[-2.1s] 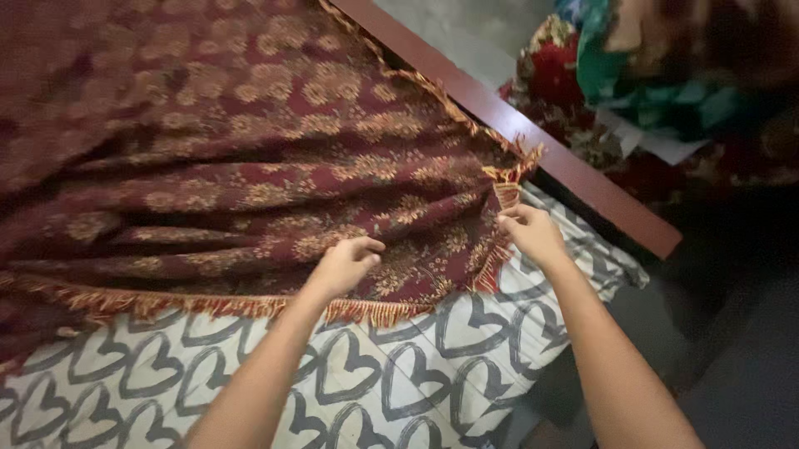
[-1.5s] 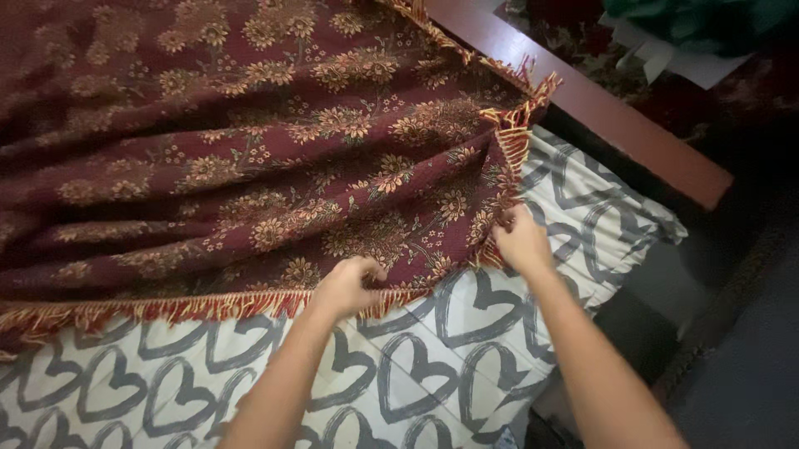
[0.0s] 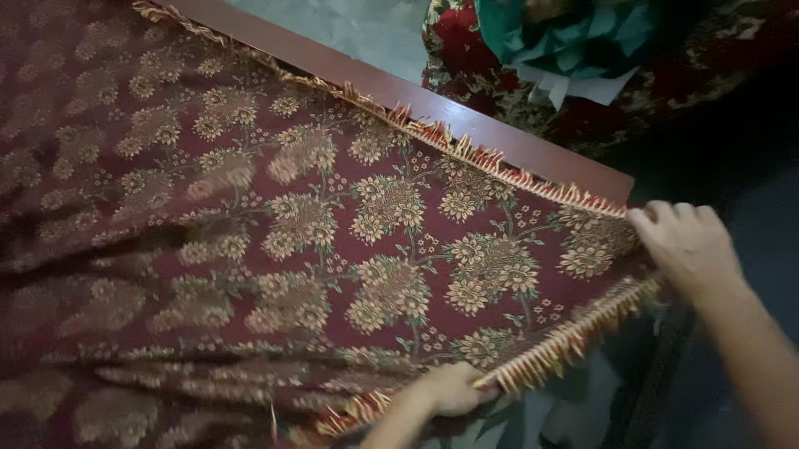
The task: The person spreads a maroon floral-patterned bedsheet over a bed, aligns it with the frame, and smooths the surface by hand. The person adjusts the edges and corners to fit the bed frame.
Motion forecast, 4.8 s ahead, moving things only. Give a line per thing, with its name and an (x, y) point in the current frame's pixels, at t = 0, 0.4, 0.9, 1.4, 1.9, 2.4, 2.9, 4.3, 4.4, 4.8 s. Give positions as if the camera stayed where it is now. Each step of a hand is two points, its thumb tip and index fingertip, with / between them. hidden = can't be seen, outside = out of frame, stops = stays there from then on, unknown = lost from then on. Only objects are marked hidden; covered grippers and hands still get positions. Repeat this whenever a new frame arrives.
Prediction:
maroon floral fringed bedsheet: (262, 237) (287, 235) (303, 238) (240, 253) (240, 253) (240, 253) (240, 253) (197, 289) (190, 298) (190, 298)
left hand: (496, 395)/(490, 387) (525, 374)/(518, 374) (545, 402)/(540, 367) (430, 320)/(421, 295) (293, 358)/(286, 338) (219, 440)/(203, 425) outside outside outside outside
right hand: (661, 278)/(641, 208) (675, 216)/(665, 208) (657, 242)/(651, 221) (518, 228)/(516, 209) (370, 256)/(359, 235) (231, 326)/(227, 317) (169, 413)/(181, 395) (268, 431)/(228, 380) (272, 403)/(226, 383) (283, 391)/(247, 384)

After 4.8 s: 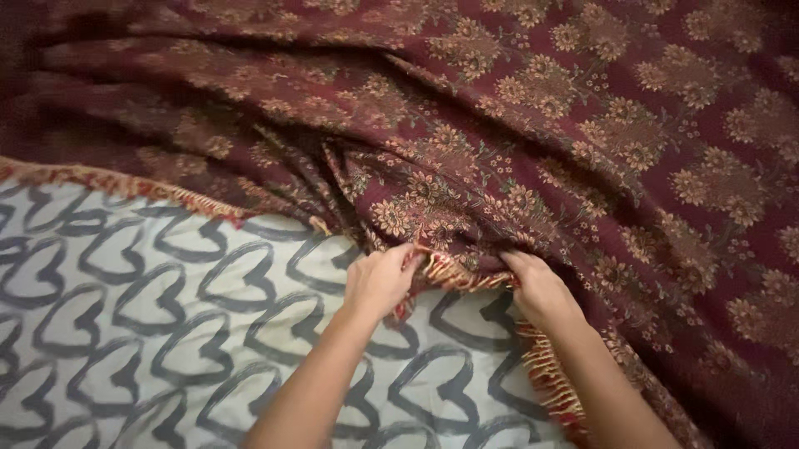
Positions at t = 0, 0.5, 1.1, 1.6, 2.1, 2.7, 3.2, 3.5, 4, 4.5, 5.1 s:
maroon floral fringed bedsheet: (499, 150) (517, 138) (475, 130) (474, 127) (531, 141) (660, 208) outside outside outside outside (473, 5)
left hand: (415, 258)/(409, 257) (373, 327)/(342, 308) outside/(302, 410) outside/(328, 448) outside outside (433, 410)/(408, 393) (424, 345)/(406, 330) (355, 318)/(334, 300) (366, 258)/(331, 252) (446, 166)/(427, 139)
right hand: (529, 288)/(508, 253) (464, 324)/(458, 312) (446, 419)/(448, 419) outside outside/(535, 447) outside/(536, 437) (492, 301)/(473, 294) (500, 237)/(485, 240) (444, 197)/(433, 206) (430, 190)/(422, 202) (475, 103)/(465, 93)

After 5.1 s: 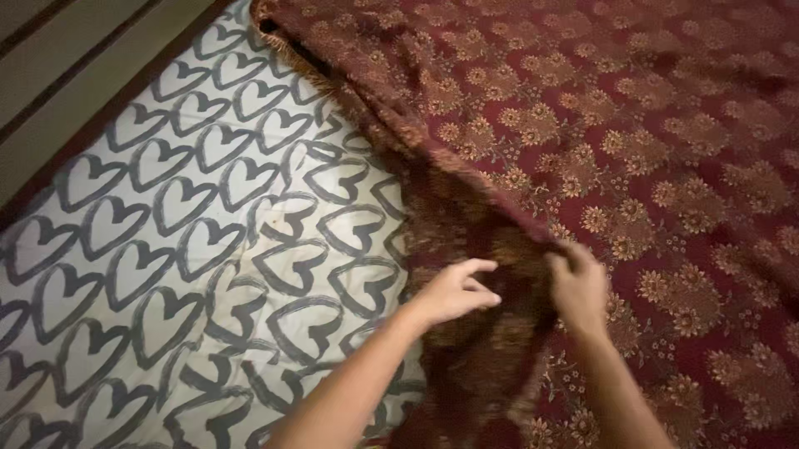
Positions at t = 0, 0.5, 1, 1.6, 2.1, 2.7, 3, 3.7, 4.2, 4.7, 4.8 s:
maroon floral fringed bedsheet: (587, 200) (581, 194) (570, 163) (591, 159) (612, 157) (651, 158) (642, 155) (600, 177) (561, 172) (454, 165) (419, 170)
left hand: (494, 299)/(495, 265) (399, 278)/(389, 261) (430, 285)/(427, 283) (411, 274)/(404, 274) (419, 285)/(411, 303) (382, 272)/(380, 272) (409, 264)/(392, 257) (338, 264)/(353, 266) (342, 273)/(368, 243) (160, 289)/(163, 280) (145, 302)/(119, 307)
right hand: (553, 262)/(551, 247) (532, 275)/(543, 255) (416, 316)/(446, 280) (458, 294)/(451, 282) (501, 283)/(493, 290) (424, 277)/(453, 250) (410, 314)/(428, 261) (431, 313)/(435, 289) (398, 334)/(419, 283) (346, 339)/(354, 333) (316, 359)/(316, 354)

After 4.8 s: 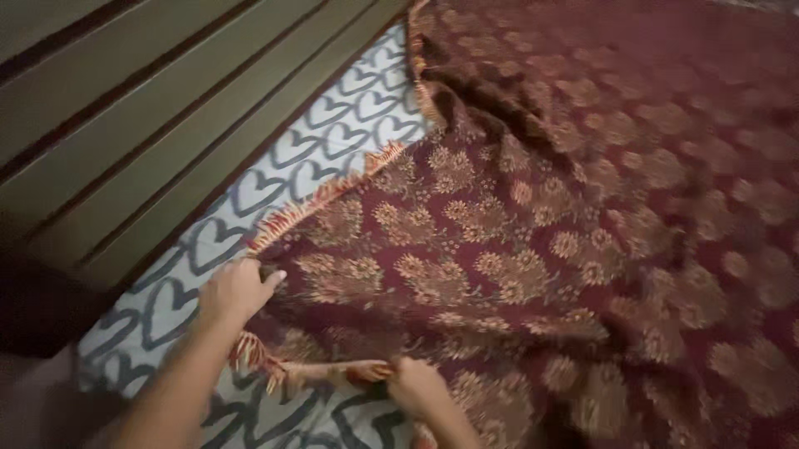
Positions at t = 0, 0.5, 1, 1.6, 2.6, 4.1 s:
maroon floral fringed bedsheet: (568, 231) (463, 226) (379, 224) (389, 224) (538, 191) (508, 124)
left hand: (280, 276)/(257, 274) (187, 316)/(163, 299) (138, 286)/(141, 282) (145, 337)/(147, 319) (309, 280)/(305, 279) (342, 175)/(342, 148)
right hand: (395, 374)/(392, 369) (281, 429)/(285, 428) (228, 404)/(231, 401) (236, 425)/(240, 403) (459, 280)/(457, 273) (422, 170)/(420, 173)

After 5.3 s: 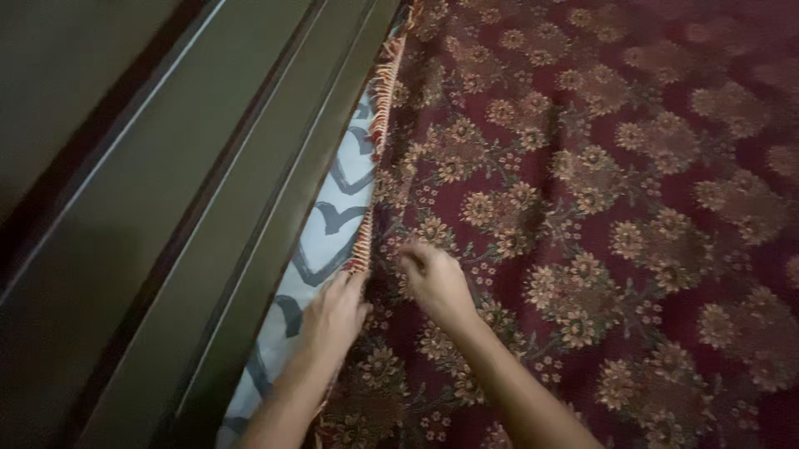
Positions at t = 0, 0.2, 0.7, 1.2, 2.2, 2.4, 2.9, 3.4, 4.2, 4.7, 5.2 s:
maroon floral fringed bedsheet: (587, 231) (574, 237) (553, 248) (536, 230) (513, 179) (513, 179) (487, 169) (456, 219) (464, 209) (498, 224) (498, 224)
left hand: (368, 305)/(362, 271) (375, 312)/(365, 270) (346, 300)/(364, 276) (329, 321)/(344, 296) (362, 264)/(344, 220) (364, 265)/(360, 220) (361, 264)/(361, 222) (357, 266)/(362, 222) (349, 275)/(354, 237) (353, 250)/(359, 209) (346, 320)/(347, 271)
right hand: (402, 257)/(399, 247) (370, 238)/(371, 208) (383, 240)/(387, 237) (347, 211)/(335, 197) (384, 171)/(374, 178) (392, 152)/(392, 144) (351, 134)/(384, 123) (389, 118)/(390, 122) (363, 91)/(356, 114) (398, 174)/(394, 175) (365, 300)/(379, 256)

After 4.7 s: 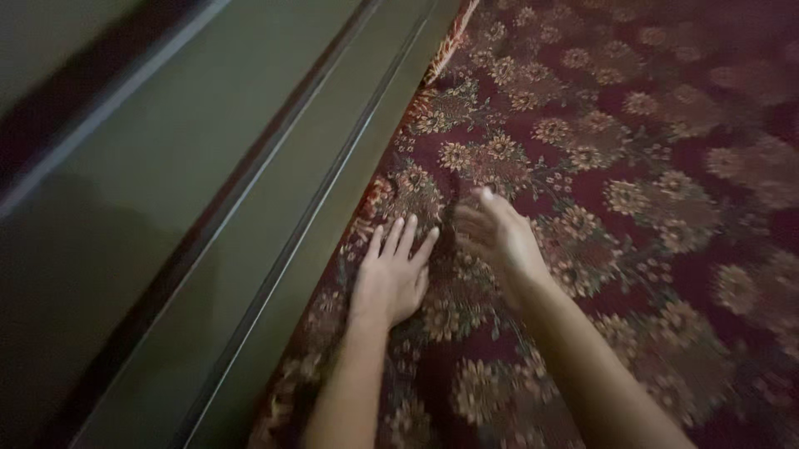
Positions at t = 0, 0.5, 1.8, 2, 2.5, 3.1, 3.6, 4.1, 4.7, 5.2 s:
maroon floral fringed bedsheet: (581, 237) (581, 237) (501, 272) (472, 296) (446, 318) (441, 327) (429, 347) (419, 338) (384, 395) (369, 420)
left hand: (425, 268)/(430, 225) (422, 342)/(423, 291) outside/(304, 414) outside/(283, 444) outside outside outside outside outside outside
right hand: (485, 188)/(472, 189) (439, 321)/(452, 274) (387, 378)/(377, 319) (373, 393)/(367, 337) (333, 436)/(310, 357) (318, 438)/(285, 374) outside/(342, 425) (364, 435)/(367, 423) (293, 429)/(278, 378) (245, 409)/(257, 394)

